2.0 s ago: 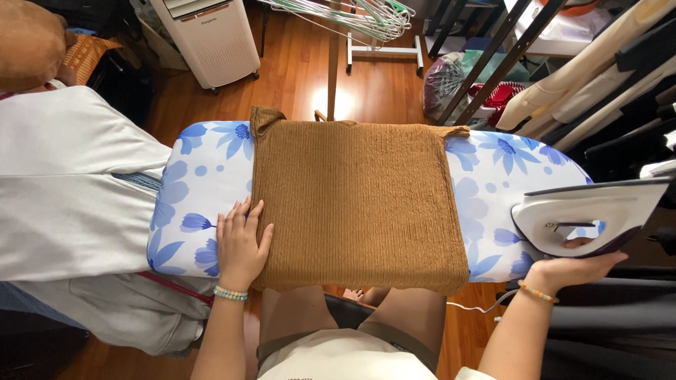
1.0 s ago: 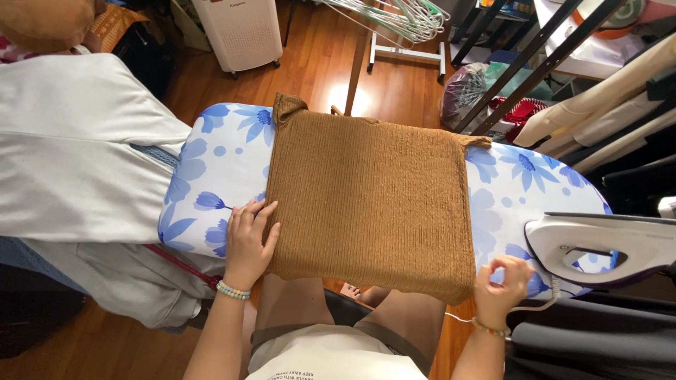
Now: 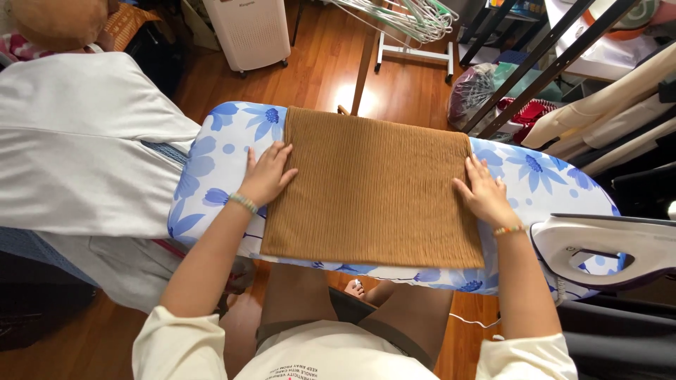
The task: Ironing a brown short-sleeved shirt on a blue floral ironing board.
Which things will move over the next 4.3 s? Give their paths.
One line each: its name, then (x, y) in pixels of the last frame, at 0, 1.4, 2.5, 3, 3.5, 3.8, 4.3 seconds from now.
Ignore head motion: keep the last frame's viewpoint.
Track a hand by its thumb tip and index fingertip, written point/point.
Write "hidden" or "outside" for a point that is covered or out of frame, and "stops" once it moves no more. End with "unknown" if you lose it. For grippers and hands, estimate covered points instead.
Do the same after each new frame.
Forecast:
brown short-sleeved knit shirt: (375, 185) (373, 183) (353, 195) stops
white and purple steam iron: (602, 250) (602, 250) (581, 224) (359, 156) (329, 150) (327, 145) (321, 179)
left hand: (298, 168)/(291, 145) (264, 212)/(265, 199) (260, 218)/(261, 205) (261, 221)/(262, 205) (260, 221)/(261, 206) (261, 221)/(262, 206) (252, 220)/(256, 201)
right hand: (453, 178)/(465, 159) (478, 251)/(486, 272) (601, 231)/(620, 240) (352, 148)/(379, 135) (315, 137)/(340, 124) (314, 130)/(341, 119) (311, 172)/(338, 158)

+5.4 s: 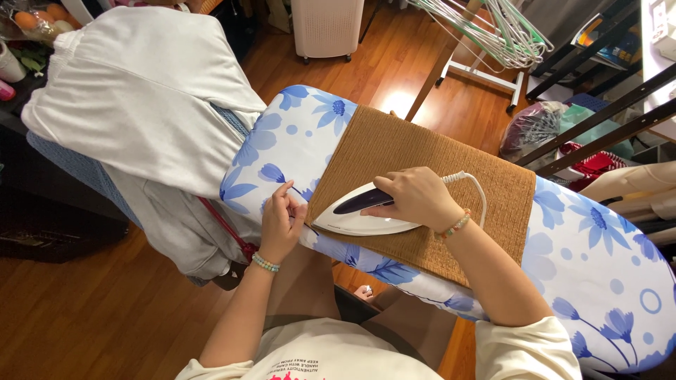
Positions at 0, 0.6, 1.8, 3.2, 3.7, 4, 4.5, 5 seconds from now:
white and purple steam iron: (370, 209) (419, 155) (441, 217) (471, 258) (497, 196) (505, 173) (493, 233) (491, 267)
left hand: (303, 204)/(294, 183) (309, 205)/(317, 192) (308, 204)/(315, 197) stops
right hand: (363, 216)/(388, 194) (413, 141)/(444, 135) (437, 209)/(466, 205) (475, 264)/(508, 257) (499, 187)/(533, 183) (503, 158)/(538, 160) (494, 230)/(528, 228) (494, 270)/(531, 267)

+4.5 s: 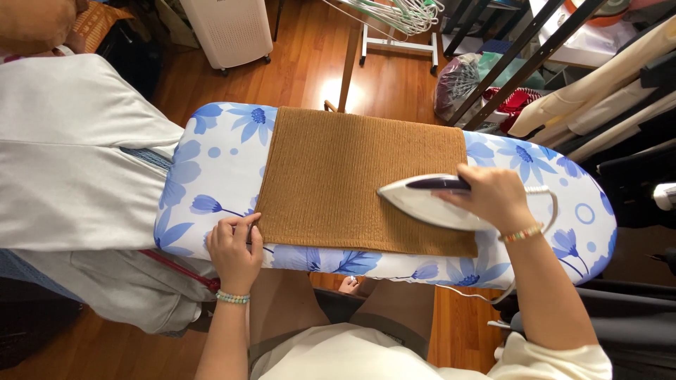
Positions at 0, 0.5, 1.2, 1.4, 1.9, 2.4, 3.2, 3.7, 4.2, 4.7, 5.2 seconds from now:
brown short-sleeved knit shirt: (365, 179) (365, 179) (365, 179) (365, 179) (365, 179) (365, 179) (365, 179) (366, 183) (374, 217) (365, 256) (421, 254)
white and purple steam iron: (438, 199) (444, 232) (461, 190) (459, 231) (571, 238) (584, 219) (591, 237) stops
left hand: (253, 227)/(257, 218) (254, 227)/(257, 219) (253, 227)/(256, 220) (251, 228)/(255, 216) (250, 228)/(253, 216) (249, 227)/(253, 215) (263, 231)/(260, 216) (256, 235)/(263, 227) (265, 341)/(269, 347) (279, 263)/(268, 239) (361, 309)/(363, 299)
right hand: (437, 197)/(465, 186) (447, 235)/(477, 222) (455, 180)/(489, 178) (463, 229)/(494, 224) (600, 248)/(615, 246) (611, 251)/(608, 242) (568, 278)/(592, 291) (460, 247)/(453, 244) (457, 339)/(452, 340) (410, 286)/(407, 284) (357, 264)/(351, 259)

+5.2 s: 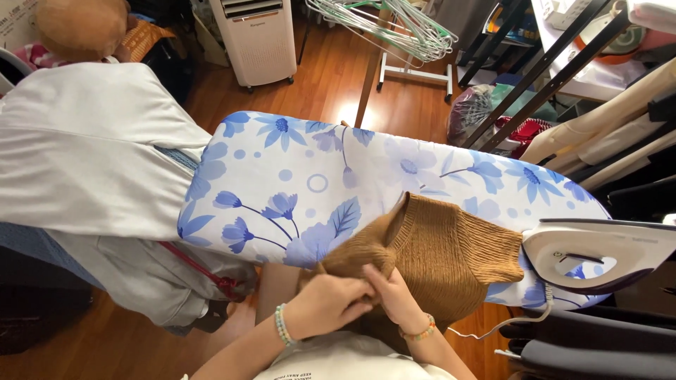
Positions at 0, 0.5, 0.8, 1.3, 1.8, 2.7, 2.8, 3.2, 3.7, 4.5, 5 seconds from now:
brown short-sleeved knit shirt: (428, 259) (385, 320) (387, 342) (404, 334) (412, 304) (407, 283) (398, 279) (366, 286) (382, 262) (370, 212) (369, 216)
left hand: (367, 307)/(370, 298) (352, 345)/(345, 310) (287, 330)/(256, 303) outside (339, 317)/(316, 303) (308, 280)/(315, 278) (293, 275)/(300, 270) (207, 302)/(206, 294) (241, 192)/(220, 195) (314, 122)/(307, 125) (313, 127)/(304, 131)
right hand: (365, 268)/(360, 262) (376, 332)/(365, 329) (486, 360)/(499, 369) (510, 299)/(479, 293) (526, 287)/(510, 280) (521, 242)/(523, 251) (508, 250)/(507, 253) (518, 261)/(511, 254) (653, 285)/(651, 262) (454, 150)/(460, 152) (488, 177)/(492, 169)

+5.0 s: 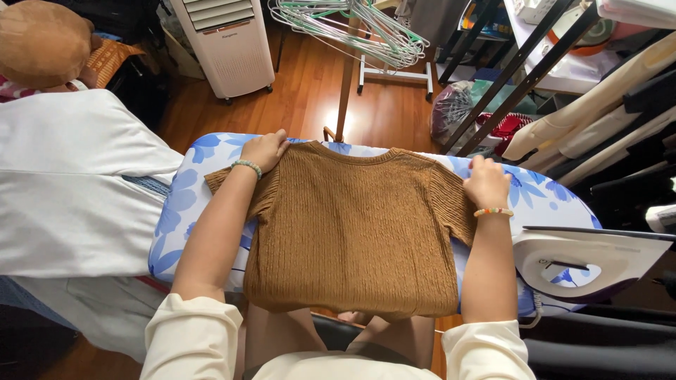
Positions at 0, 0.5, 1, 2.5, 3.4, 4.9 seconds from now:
brown short-sleeved knit shirt: (354, 227) (354, 227) (353, 227) (354, 236) (348, 245) (348, 245)
white and purple steam iron: (584, 260) (584, 260) (584, 260) (584, 260) (584, 276) (478, 232)
left hand: (289, 141)/(281, 145) (289, 140)/(281, 145) (276, 134)/(270, 139) (264, 240)/(247, 236) (272, 235)/(260, 222) (272, 234)/(264, 223)
right hand: (470, 178)/(473, 170) (474, 173)/(480, 171) (405, 174)/(421, 179) (450, 248)/(455, 259) (578, 270)/(603, 275) (480, 196)/(504, 203)

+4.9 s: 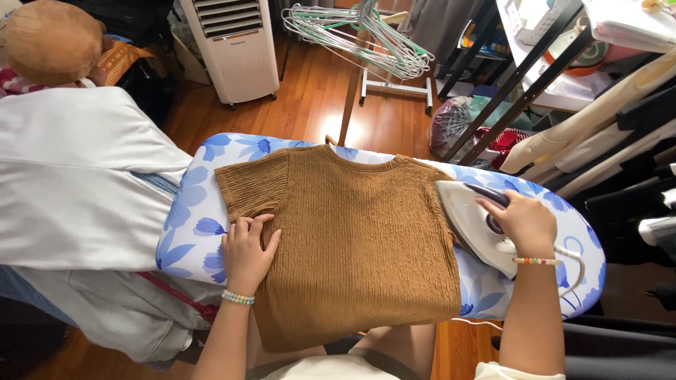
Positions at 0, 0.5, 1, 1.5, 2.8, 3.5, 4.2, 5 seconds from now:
white and purple steam iron: (484, 225) (493, 209) (384, 225) (448, 197) (455, 261) (343, 218) (330, 180) (306, 236)
left hand: (277, 231)/(270, 220) (276, 233)/(269, 218) (274, 231)/(268, 219) (275, 231)/(268, 220) (274, 231)/(268, 218) (274, 233)/(267, 220) (250, 184)/(214, 160) (245, 158)/(236, 161)
right hand: (481, 200)/(504, 208) (488, 190)/(514, 200) (376, 209)/(398, 205) (449, 173)/(472, 179) (453, 240)/(481, 252) (336, 206)/(358, 196) (323, 169)/(342, 159) (299, 239)/(316, 219)

